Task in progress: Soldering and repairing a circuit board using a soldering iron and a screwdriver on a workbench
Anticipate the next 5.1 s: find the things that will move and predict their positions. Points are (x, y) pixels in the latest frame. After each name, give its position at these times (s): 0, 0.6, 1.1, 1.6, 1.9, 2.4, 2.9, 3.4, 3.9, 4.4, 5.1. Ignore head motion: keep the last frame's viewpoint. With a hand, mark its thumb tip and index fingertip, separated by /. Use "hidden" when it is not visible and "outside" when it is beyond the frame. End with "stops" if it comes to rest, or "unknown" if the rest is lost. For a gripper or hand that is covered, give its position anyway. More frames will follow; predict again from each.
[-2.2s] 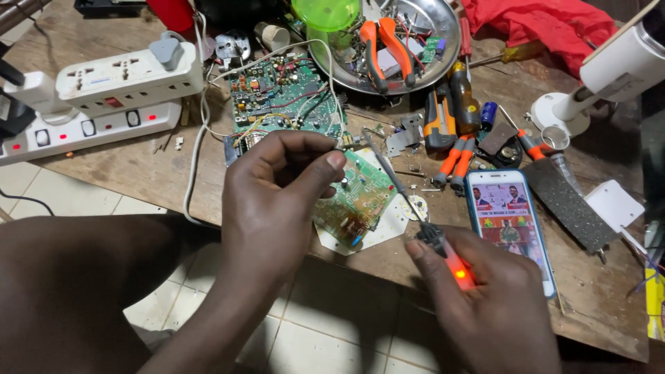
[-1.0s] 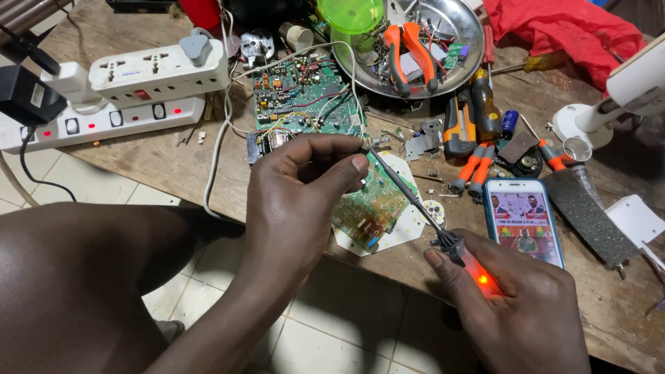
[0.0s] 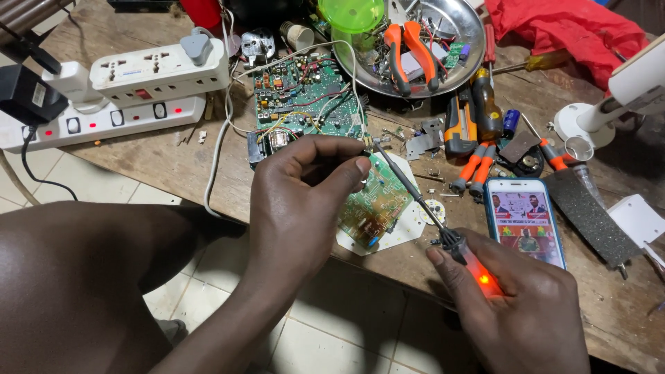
left hand: (362, 171)/(365, 154) (366, 174)/(367, 157) (356, 159)/(356, 146) (377, 170)/(374, 151) (361, 158)/(369, 149) (359, 152)/(372, 153) (366, 159)/(374, 158) stops
right hand: (444, 269)/(460, 245) (437, 266)/(449, 255) (441, 269)/(462, 250) (443, 270)/(448, 258) (443, 272)/(453, 251) (441, 273)/(454, 254) (444, 270)/(463, 245) (441, 271)/(462, 245) (444, 272)/(467, 240) (445, 272)/(471, 241) (445, 272)/(468, 236)

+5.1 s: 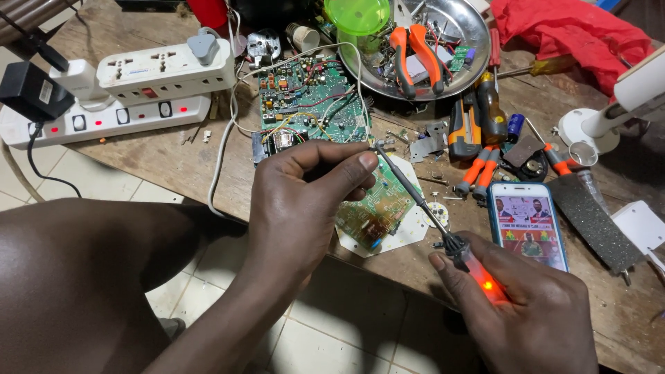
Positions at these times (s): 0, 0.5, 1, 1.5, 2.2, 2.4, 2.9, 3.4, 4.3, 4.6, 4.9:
small black electronic component: (374, 151) (374, 150) (371, 151) (390, 166) (374, 153) stops
left hand: (369, 164)/(373, 157) (370, 165)/(374, 157) (367, 169)/(369, 157) (385, 181)/(390, 171) (362, 162)/(373, 157) (366, 165)/(374, 159) stops
right hand: (448, 275)/(471, 240) (447, 277)/(471, 243) (446, 281)/(470, 250) (442, 272)/(458, 256) stops

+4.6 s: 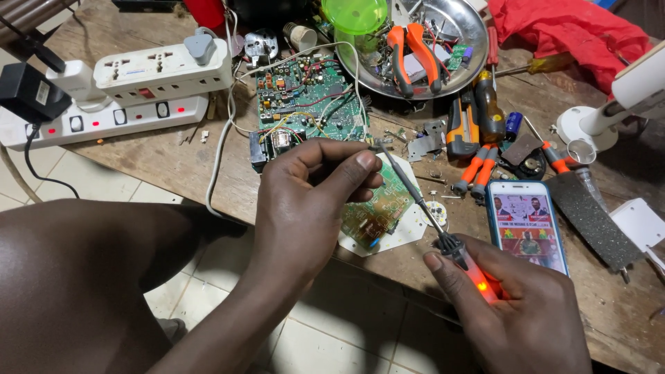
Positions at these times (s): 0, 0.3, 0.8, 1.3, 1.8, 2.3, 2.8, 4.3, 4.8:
right hand: (436, 274)/(454, 249) (439, 273)/(452, 251) (441, 268)/(465, 254) (443, 276)/(467, 247) (446, 276)/(473, 246) (445, 272)/(467, 248) (444, 274)/(459, 249) (446, 276)/(470, 248) (442, 275)/(464, 249)

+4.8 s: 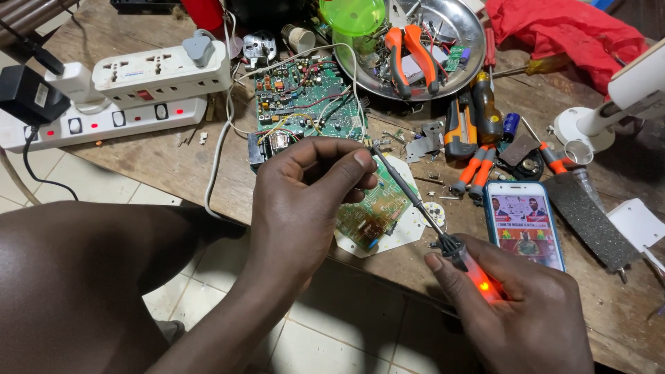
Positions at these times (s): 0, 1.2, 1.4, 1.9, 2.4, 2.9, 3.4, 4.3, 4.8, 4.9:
soldering iron with glowing red handle: (450, 246) (447, 250) (446, 250) (447, 251) (445, 253) (471, 219) (447, 195) (419, 167) stops
small black electronic component: (372, 151) (376, 147) (377, 147) (377, 147) (380, 148) (405, 182) (454, 234) (422, 196) stops
left hand: (364, 162)/(371, 159) (366, 158)/(375, 148) (367, 158)/(379, 148) (368, 160)/(377, 152) (372, 162)/(379, 150) (394, 189)/(403, 185) (440, 240)/(448, 232) (406, 207)/(416, 197) (409, 214)/(420, 203) (409, 213)/(419, 203)
right hand: (440, 275)/(462, 248) (453, 265)/(419, 273) (454, 265)/(417, 274) (456, 267)/(419, 277) (456, 264)/(415, 281) (476, 247)/(447, 263) (465, 253)/(468, 234) (605, 235)/(590, 221) (577, 246)/(560, 222) (572, 246)/(556, 220)

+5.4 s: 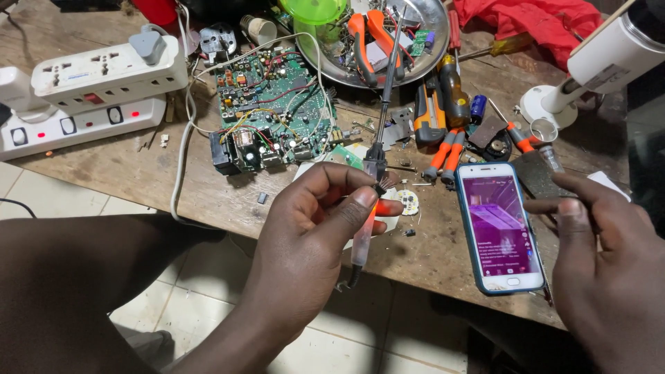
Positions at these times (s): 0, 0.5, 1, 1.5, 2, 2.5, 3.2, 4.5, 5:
soldering iron with glowing red handle: (375, 159) (375, 161) (376, 161) (376, 161) (377, 160) (377, 161) (408, 188) (425, 234) (411, 233)
small black electronic component: (379, 189) (380, 192) (379, 191) (379, 191) (380, 190) (380, 190) (399, 215) (320, 147) (314, 141)
left hand: (364, 203)/(374, 192) (365, 204)/(375, 195) (364, 205)/(375, 195) (364, 203)/(375, 194) (365, 203)/(376, 193) (364, 204)/(375, 192) (388, 226)/(396, 218) (308, 157)/(318, 153) (303, 150)/(309, 153)
right hand: (574, 208)/(554, 198) (552, 213)/(544, 205) (570, 211)/(562, 186) (575, 207)/(563, 189) (537, 219)/(515, 221) (533, 219)/(521, 200) (399, 262)/(413, 206) (419, 255)/(413, 247) (403, 257)/(421, 230)

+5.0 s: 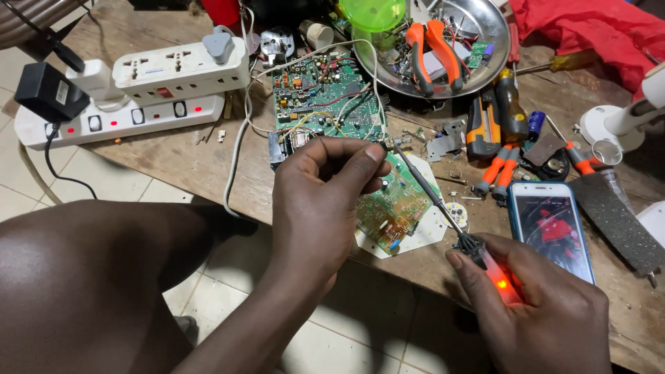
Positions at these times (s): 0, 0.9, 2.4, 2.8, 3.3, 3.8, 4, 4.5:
left hand: (374, 155)/(377, 158) (384, 162)/(385, 161) (382, 160)/(383, 163) (382, 159)/(378, 145) (383, 164)/(383, 150) stops

